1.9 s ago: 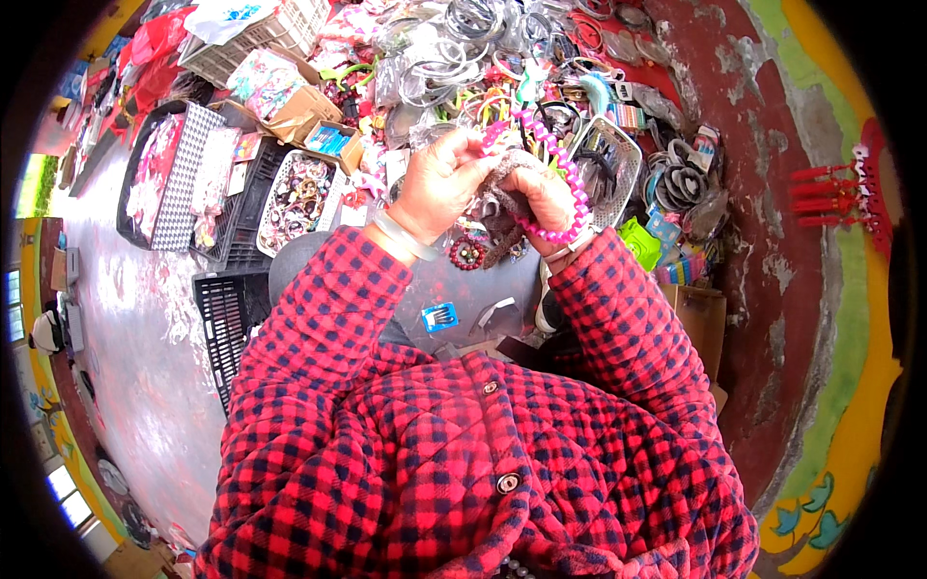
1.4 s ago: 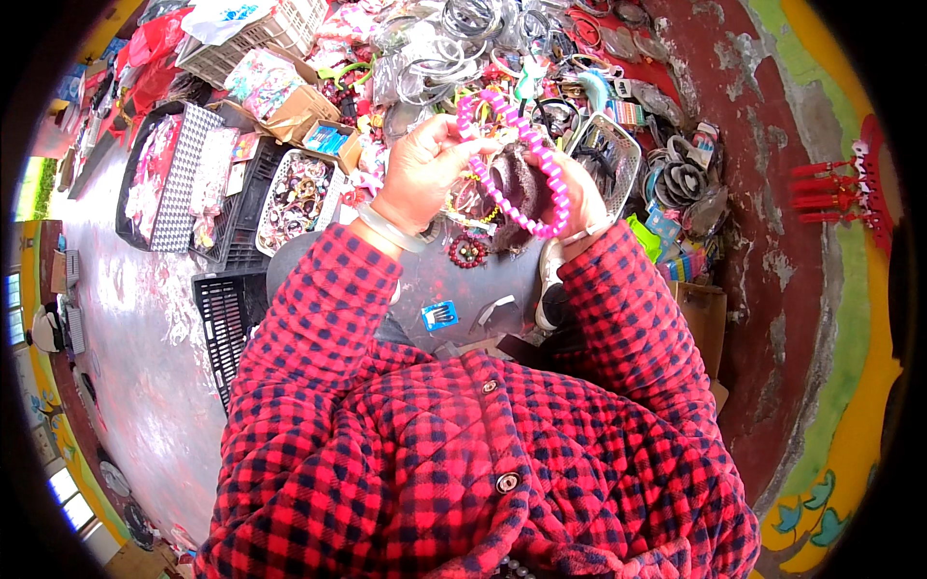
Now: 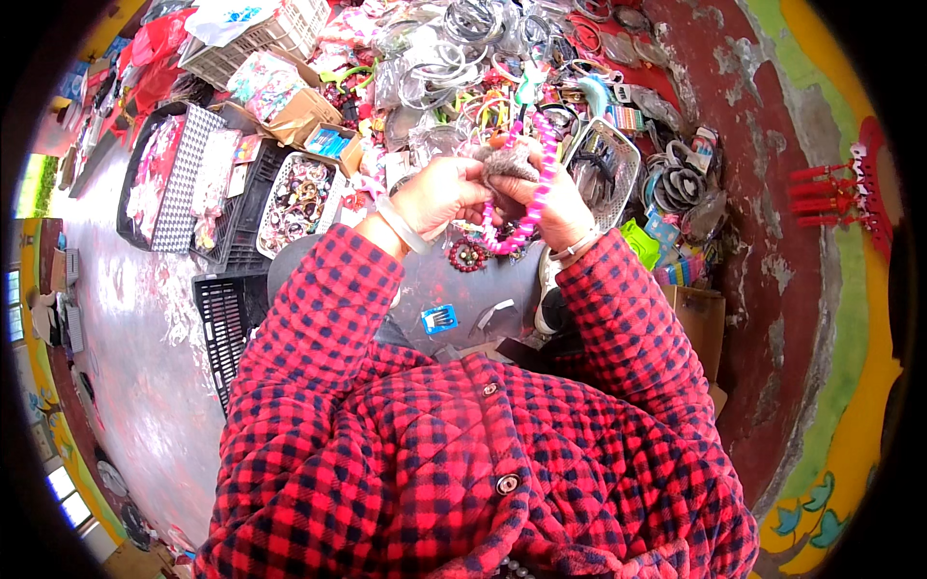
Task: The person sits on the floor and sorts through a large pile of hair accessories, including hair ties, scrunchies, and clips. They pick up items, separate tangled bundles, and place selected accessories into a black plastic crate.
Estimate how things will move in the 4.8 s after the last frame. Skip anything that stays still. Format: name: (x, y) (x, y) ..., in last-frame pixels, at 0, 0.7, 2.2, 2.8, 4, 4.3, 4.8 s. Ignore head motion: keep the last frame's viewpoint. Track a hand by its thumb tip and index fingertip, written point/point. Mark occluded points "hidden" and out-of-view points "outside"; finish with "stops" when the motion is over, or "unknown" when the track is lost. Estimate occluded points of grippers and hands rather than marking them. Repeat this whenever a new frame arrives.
pink spiral headband: (527, 188) (477, 114) (202, 332) (246, 341) hidden hidden hidden
grey-brown wiping cloth: (510, 177) (525, 185) (528, 229) (549, 234) (491, 311) (574, 197) (604, 186)
left hand: (492, 189)/(508, 182) (430, 128)/(434, 127) (204, 353)/(202, 348) (238, 350)/(242, 348) (214, 288)/(212, 286) (329, 129)/(334, 116) (478, 207)/(477, 212)
right hand: (501, 176)/(498, 147) (517, 176)/(509, 157) (512, 216)/(507, 208) (536, 222)/(537, 216) (477, 315)/(486, 300) (570, 157)/(566, 157) (631, 145)/(616, 136)

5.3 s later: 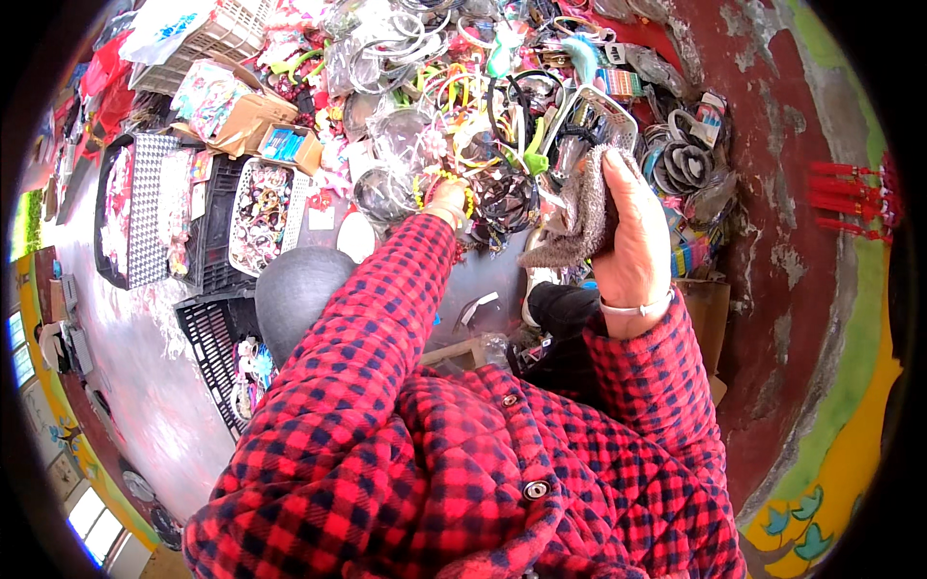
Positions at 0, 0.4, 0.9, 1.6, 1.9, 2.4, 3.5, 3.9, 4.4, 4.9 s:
yellow spiral headband: (443, 195) (418, 184) (380, 187) (362, 105) (380, 118) (370, 139) (463, 199) (407, 128) (479, 225) (390, 151)
grey-brown wiping cloth: (579, 214) (568, 205) (549, 194) (416, 153) (415, 159) (545, 86) (579, 133) (425, 187) (555, 136) (446, 178)
left hand: (463, 180)/(469, 183) (405, 154)/(417, 159) (404, 168)/(421, 151) (433, 194)/(451, 153) (424, 205)/(445, 169) (408, 184)/(415, 189) (460, 235)/(462, 228) (431, 205)/(442, 167) (477, 262)/(476, 247) (447, 210)/(467, 181)
right hand: (614, 158)/(594, 152) (587, 155)/(567, 142) (625, 138)/(587, 128) (400, 183)/(396, 135) (409, 150)/(407, 121) (638, 83)/(590, 53) (648, 103)/(613, 82) (453, 163)/(429, 145) (621, 97)/(594, 89) (474, 142)/(446, 133)

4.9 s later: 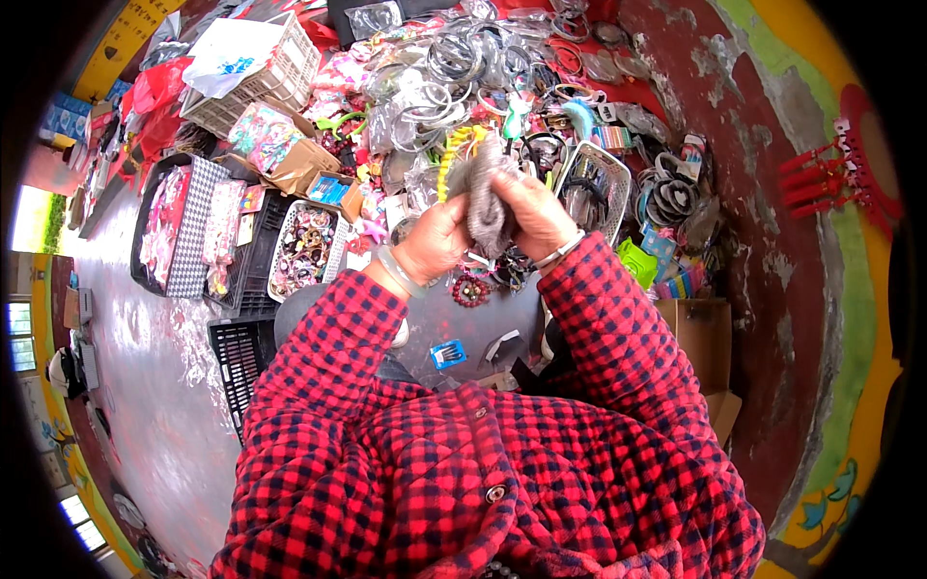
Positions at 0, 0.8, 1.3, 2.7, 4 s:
yellow spiral headband: (461, 159) (461, 155) (464, 149) (475, 159) (502, 149)
grey-brown wiping cloth: (485, 195) (509, 183) (477, 186) (522, 188) (525, 176)
left hand: (486, 220)/(500, 199) (484, 229)/(493, 219) (469, 200)/(475, 188) (486, 225)/(493, 213) (482, 211)/(487, 197)
right hand: (505, 168)/(484, 165) (523, 152)/(507, 149) (478, 180)/(467, 168) (531, 156)/(511, 156) (550, 144)/(527, 142)

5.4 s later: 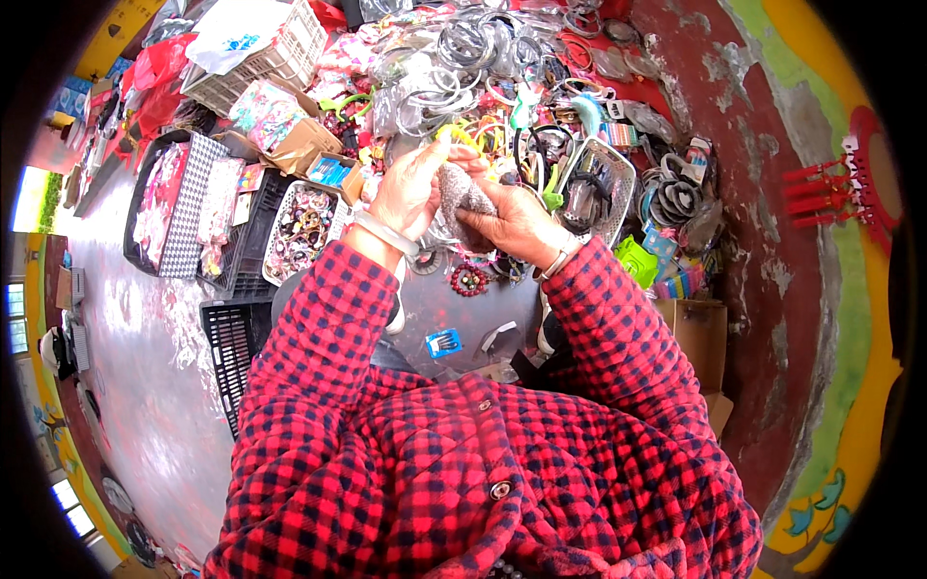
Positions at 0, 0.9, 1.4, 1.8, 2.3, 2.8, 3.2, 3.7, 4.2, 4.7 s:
yellow spiral headband: (461, 149) (435, 150) (381, 148) (430, 148) (486, 176) (485, 221) (479, 229) (464, 234) (446, 241) (460, 228)
grey-brown wiping cloth: (462, 203) (451, 225) (499, 183) (539, 155) (530, 183) (537, 182) (526, 145) (489, 179) (481, 211) (488, 220)
left hand: (440, 136)/(466, 152) (393, 124)/(401, 141) (330, 121)/(341, 129) (380, 118)/(381, 151) (477, 184)/(469, 212) (481, 229)/(457, 252) (478, 250)/(467, 251) (464, 188)/(473, 197) (467, 202)/(471, 215) (469, 193)/(474, 208)
right hand: (464, 212)/(462, 193) (463, 237)/(462, 231) (499, 177)/(491, 166) (572, 127)/(541, 123) (541, 138)/(533, 118) (595, 122)/(591, 115) (577, 128)/(553, 109) (515, 187)/(507, 175) (494, 208)/(482, 174) (487, 205)/(504, 200)

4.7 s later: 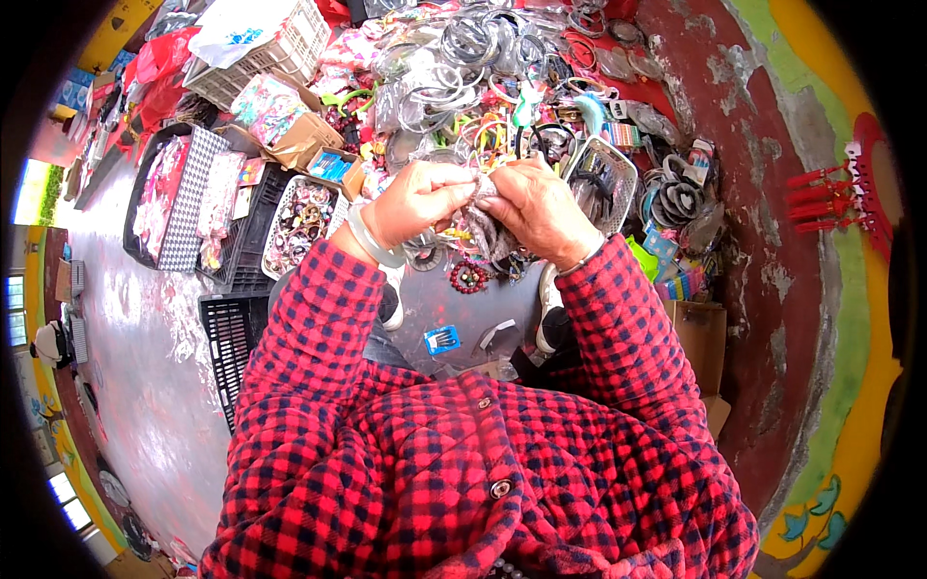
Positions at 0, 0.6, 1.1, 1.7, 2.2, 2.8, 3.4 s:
yellow spiral headband: (461, 224) (476, 218) (477, 221) (475, 217) (467, 217) (429, 199) (440, 159)
grey-brown wiping cloth: (490, 217) (508, 241) (514, 241) (524, 241) (504, 247) (511, 246) (525, 218)
left hand: (471, 189)/(475, 205) (470, 215)/(470, 222) (469, 212)/(462, 228) (450, 205)/(452, 221) (476, 206)/(466, 220) (386, 148)/(389, 186) (363, 132)/(364, 164)
right hand: (488, 203)/(506, 198) (498, 218)/(487, 220) (501, 215)/(480, 222) (512, 222)/(491, 222) (490, 228)/(486, 227) (503, 230)/(485, 215) (521, 181)/(511, 193)

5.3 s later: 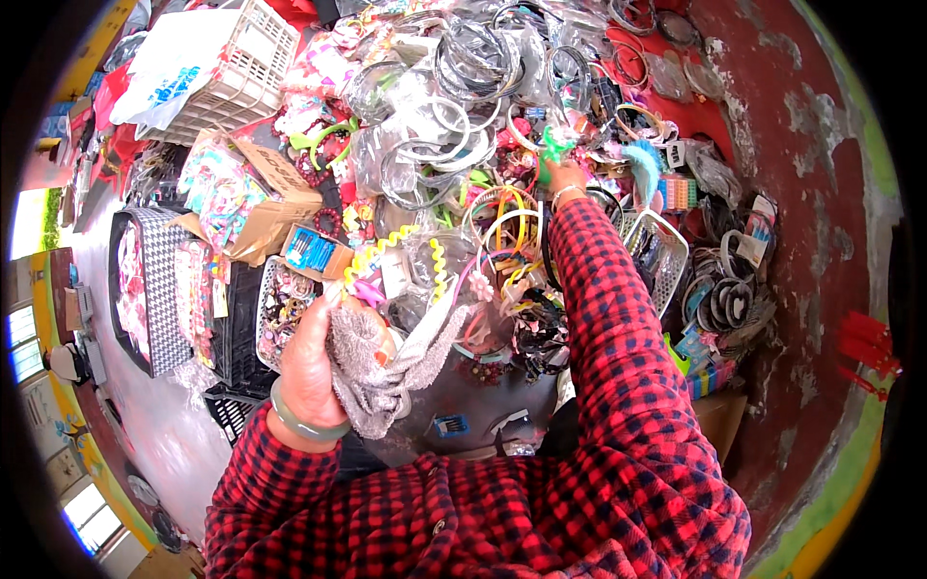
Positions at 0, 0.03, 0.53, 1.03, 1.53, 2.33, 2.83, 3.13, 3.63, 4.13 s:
yellow spiral headband: (398, 258) (397, 261) (377, 370) (432, 507) (452, 442) (469, 416) (429, 425) (416, 425) (419, 428) (443, 434)
grey-brown wiping cloth: (384, 362) (385, 369) (400, 452) (439, 528) (453, 490) (456, 475) (435, 484) (435, 480) (436, 484) (438, 493)
green bunny-ear headband: (555, 146) (564, 145) (568, 209) (495, 523) (494, 499) (504, 477) (485, 476) (482, 473) (502, 491) (509, 488)
left hand: (321, 288)/(359, 328) (319, 294)/(356, 333) (363, 392)/(380, 398) (417, 530)/(454, 490) (454, 474)/(469, 446) (460, 443)/(484, 426) (429, 453)/(448, 430) (417, 445)/(439, 422) (442, 459)/(444, 435) (443, 466)/(451, 449)
right hand: (547, 159)/(561, 165) (553, 153)/(565, 159) (584, 202)/(573, 187) (515, 508)/(502, 482) (515, 474)/(506, 458) (515, 461)/(509, 441) (496, 461)/(500, 436) (514, 459)/(520, 446) (565, 475)/(550, 479) (559, 457)/(558, 429)

